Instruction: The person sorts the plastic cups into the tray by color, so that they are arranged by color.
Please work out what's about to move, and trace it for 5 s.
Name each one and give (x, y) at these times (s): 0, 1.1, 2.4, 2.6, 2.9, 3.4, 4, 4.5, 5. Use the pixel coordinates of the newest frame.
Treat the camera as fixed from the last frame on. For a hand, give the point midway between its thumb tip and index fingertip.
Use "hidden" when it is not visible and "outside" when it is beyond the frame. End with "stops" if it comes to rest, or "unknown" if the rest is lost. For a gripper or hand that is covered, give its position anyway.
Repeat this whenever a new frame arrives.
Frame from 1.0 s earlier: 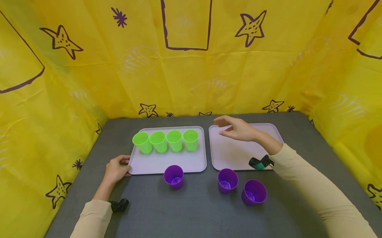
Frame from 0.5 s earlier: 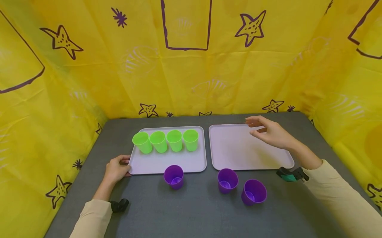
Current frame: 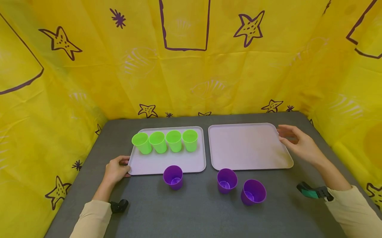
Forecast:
purple plastic cup: (173, 177) (173, 177) (173, 177) (173, 177) (173, 177) (173, 177) (173, 177) (174, 177) (181, 171)
left hand: (126, 165) (126, 164) (127, 161) (133, 161) (144, 161) (163, 170) (172, 175) (173, 177) (181, 170)
right hand: (278, 134) (293, 155) (290, 157) stops

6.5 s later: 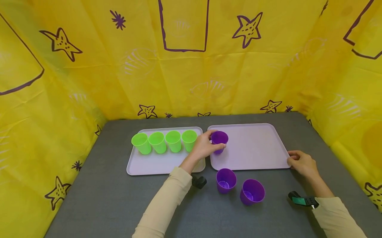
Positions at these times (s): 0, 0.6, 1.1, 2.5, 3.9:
left hand: (220, 139) (220, 136) (220, 135) (230, 148) (227, 181)

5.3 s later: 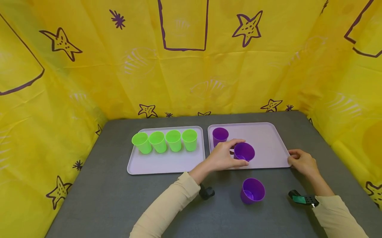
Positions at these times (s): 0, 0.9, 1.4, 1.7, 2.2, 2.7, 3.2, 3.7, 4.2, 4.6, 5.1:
purple plastic cup: (243, 154) (248, 141) (249, 139) stops
left hand: (245, 153) (249, 138) (249, 134) (248, 133) (248, 132) (250, 130) (258, 130) (265, 148) (261, 175) (257, 189) (255, 194)

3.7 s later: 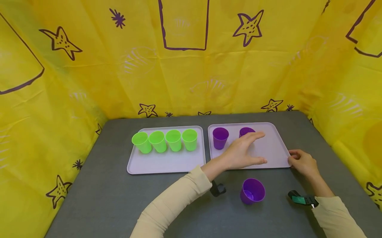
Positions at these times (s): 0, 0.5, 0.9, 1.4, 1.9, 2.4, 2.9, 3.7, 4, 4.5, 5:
purple plastic cup: (253, 191) (253, 191) (253, 191) (253, 191) (253, 190) (260, 183) (269, 164) (276, 147) (275, 145) (276, 141) (275, 139)
left hand: (265, 148) (262, 175) (257, 190) (255, 194) (256, 195) (263, 186) (273, 165) (279, 145) (277, 142) (278, 138) (277, 136)

